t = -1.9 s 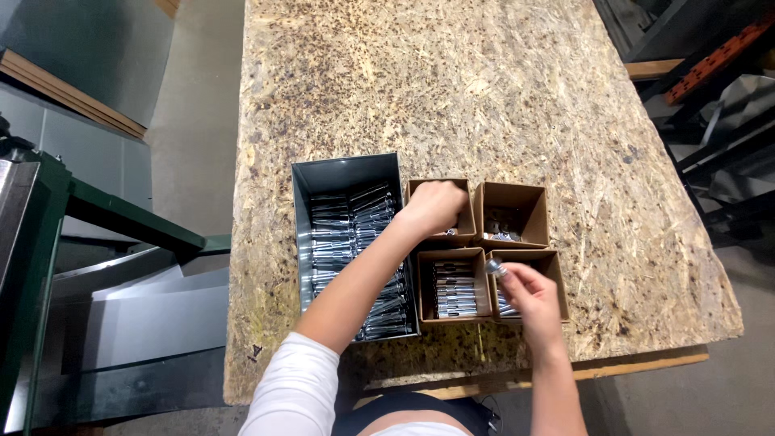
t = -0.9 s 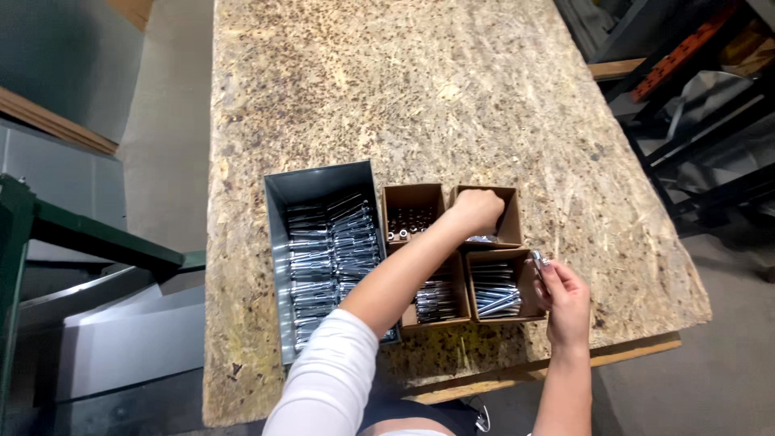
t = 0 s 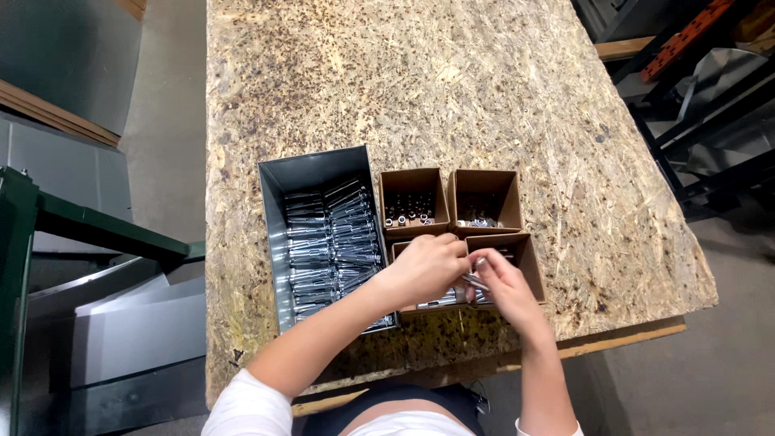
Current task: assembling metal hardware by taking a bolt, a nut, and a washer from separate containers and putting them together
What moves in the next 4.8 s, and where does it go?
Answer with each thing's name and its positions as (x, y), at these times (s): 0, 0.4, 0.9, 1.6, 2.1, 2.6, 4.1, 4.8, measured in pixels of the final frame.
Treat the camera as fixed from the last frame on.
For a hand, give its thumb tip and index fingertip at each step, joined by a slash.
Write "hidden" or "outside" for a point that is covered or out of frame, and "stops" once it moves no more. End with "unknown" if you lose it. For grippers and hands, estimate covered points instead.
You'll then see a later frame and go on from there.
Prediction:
steel anchor bolt: (476, 282) (519, 256) (508, 263) hidden hidden hidden hidden hidden
left hand: (464, 280)/(463, 267) (418, 272)/(418, 272) (424, 279)/(428, 269) (351, 275)/(350, 279) (320, 283)/(322, 278) (334, 262)/(335, 248) (383, 264)/(381, 284) (397, 271)/(389, 278)
right hand: (480, 257)/(465, 260) (526, 260)/(518, 260) (513, 273)/(509, 260) (503, 270)/(499, 263) (466, 268)/(458, 262) (435, 283)/(425, 282) (420, 282)/(412, 279) (422, 283)/(413, 283)

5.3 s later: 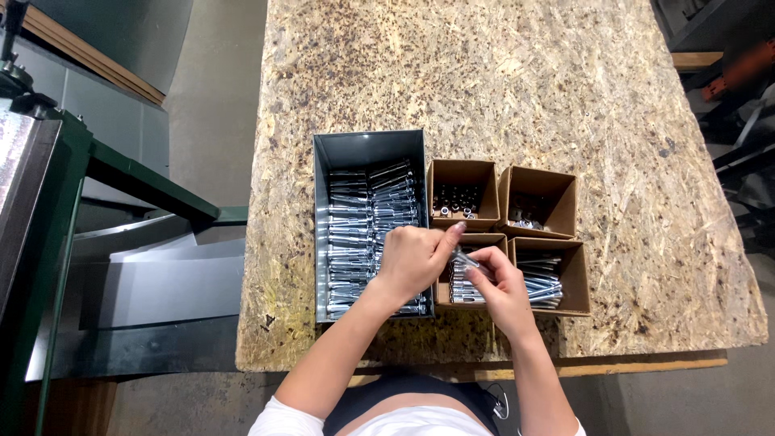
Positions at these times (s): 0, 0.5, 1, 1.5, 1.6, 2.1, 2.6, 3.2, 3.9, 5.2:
steel anchor bolt: (467, 260) (473, 253) (524, 249) (528, 246) (526, 245) (548, 250) (585, 260) (512, 270) (566, 270) hidden
flat metal washer: (473, 258) (495, 249) (517, 240) (521, 237) (521, 230) (517, 187) hidden hidden hidden hidden
left hand: (458, 229)/(434, 262) (462, 225)/(445, 250) (474, 204)/(471, 200) (501, 185)/(504, 182) (516, 217)/(530, 200) (528, 202)/(537, 177) (534, 206)/(537, 208) (502, 279)/(506, 263) (464, 282)/(465, 276) (351, 247)/(351, 250)
right hand: (465, 270)/(464, 261) (474, 265)/(475, 257) (526, 256)/(527, 249) (530, 255)/(532, 248) (526, 251)/(527, 244) (547, 261)/(548, 256) (590, 271)/(590, 265) (524, 256)/(509, 255) (579, 278)/(577, 273) (539, 271)/(532, 265)

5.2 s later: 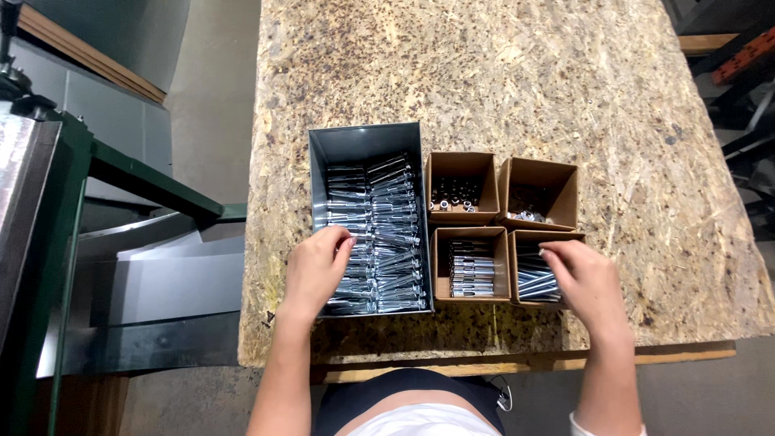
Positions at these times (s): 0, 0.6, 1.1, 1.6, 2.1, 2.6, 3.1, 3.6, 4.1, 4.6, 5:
steel anchor bolt: hidden hidden hidden (412, 243) (451, 254) (459, 256) (464, 254) (465, 252) (459, 254) (508, 235) (523, 232)
flat metal washer: hidden hidden hidden (412, 241) (447, 250) (451, 253) (459, 249) (460, 247) (452, 249) (501, 228) (517, 225)
left hand: (350, 239)/(351, 243) (364, 259)/(365, 245) (354, 247)/(363, 239) (428, 256)/(420, 231) (439, 250)/(441, 246) (437, 237)/(434, 265) (448, 248)/(451, 236) (451, 253)/(458, 238) (442, 237)/(433, 253) (465, 193)/(463, 186) (473, 187)/(472, 187)
right hand: (542, 261)/(535, 255) (451, 267)/(440, 264) (446, 260)/(436, 256) (426, 267)/(421, 240) (460, 258)/(451, 249) (465, 263)/(458, 252) (472, 261)/(466, 250) (473, 259)/(466, 250) (465, 259)/(459, 248) (514, 240)/(507, 233) (527, 233)/(522, 224)

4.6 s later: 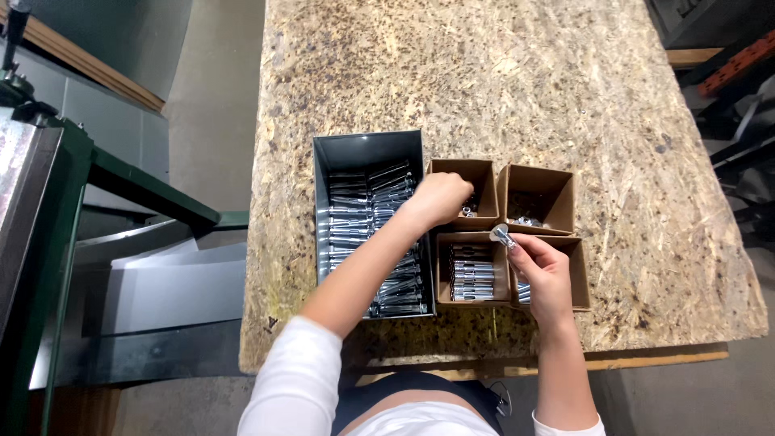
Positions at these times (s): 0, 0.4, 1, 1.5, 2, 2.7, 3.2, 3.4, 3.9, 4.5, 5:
steel anchor bolt: (506, 240) (520, 236) (572, 224) (583, 245) (510, 269) (577, 265) (542, 278) hidden hidden hidden hidden
left hand: (463, 199)/(461, 193) (471, 193)/(470, 193) (550, 191)/(554, 179) (531, 212)/(528, 210) (501, 273)/(501, 262) (469, 284)/(463, 285) (465, 288)/(453, 284) (439, 281)/(425, 287) (389, 261)/(380, 271) (367, 273)/(371, 264) (371, 266)/(368, 262)
right hand: (512, 245)/(505, 238) (524, 237)/(519, 229) (574, 234)/(568, 227) (588, 253)/(582, 248) (520, 248)/(502, 248) (592, 270)/(582, 267) (543, 282)/(537, 274) (545, 282)/(537, 270) (537, 283)/(531, 267) (525, 263)/(523, 259) (481, 284)/(473, 282)

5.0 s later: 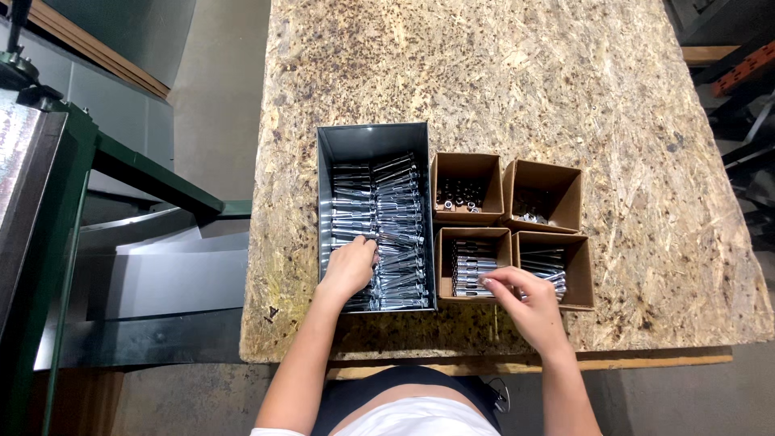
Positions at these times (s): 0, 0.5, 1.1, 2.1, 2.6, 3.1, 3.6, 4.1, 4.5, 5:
steel anchor bolt: hidden (435, 254) (451, 271) (465, 265) (465, 264) (464, 265) (468, 266) (474, 263) (474, 264) (516, 259)
flat metal washer: hidden (428, 244) hidden (457, 260) (457, 259) (456, 260) hidden hidden hidden (509, 253)
left hand: (375, 260)/(372, 256) (427, 250)/(434, 234) (445, 262)/(440, 266) (440, 256)/(445, 266) (447, 261)/(452, 252) (449, 245)/(441, 260) (461, 253)/(453, 254) (468, 239)/(452, 255) (468, 247)/(456, 254) (471, 183)/(467, 188)
right hand: (487, 283)/(479, 279) (444, 274)/(439, 243) (457, 274)/(449, 267) (475, 267)/(466, 263) (472, 264)/(463, 261) (474, 268)/(466, 263) (475, 268)/(466, 262) (479, 264)/(471, 260) (479, 261)/(471, 261) (524, 260)/(514, 259)

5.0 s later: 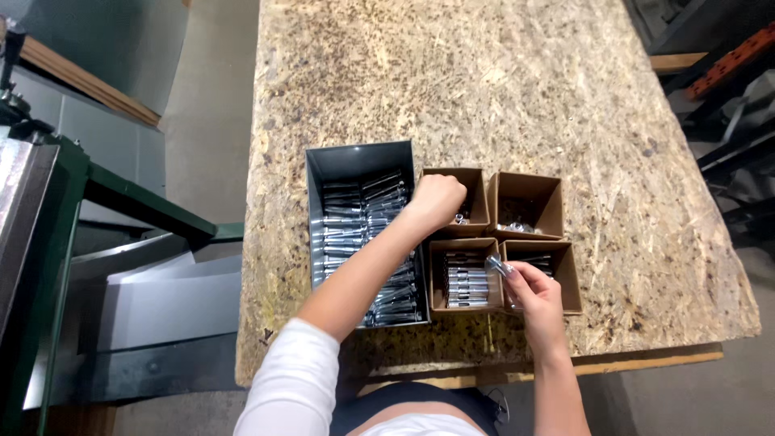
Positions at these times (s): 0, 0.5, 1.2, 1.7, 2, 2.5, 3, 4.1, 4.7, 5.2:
steel anchor bolt: (500, 266) (508, 269) (519, 259) (555, 277) (512, 277) (496, 284) (560, 287) hidden hidden hidden
flat metal washer: (493, 260) (502, 264) (503, 216) hidden hidden hidden hidden hidden hidden hidden
left hand: (455, 194)/(451, 200) (450, 200)/(449, 203) (510, 230)/(517, 211) (514, 214)/(515, 216) (527, 257)/(516, 258) (461, 289)/(458, 283) (457, 292)/(457, 292) (346, 255)/(349, 261) (369, 263)/(388, 247) (353, 287)/(364, 286)
right hand: (508, 267)/(498, 267) (519, 272)/(510, 269) (527, 266)/(520, 260) (562, 289)/(557, 282) (523, 285)/(517, 276) (519, 292)/(512, 287) (572, 292)/(563, 285) (531, 291)/(527, 279) (521, 285)/(512, 277) (492, 292)/(485, 285)

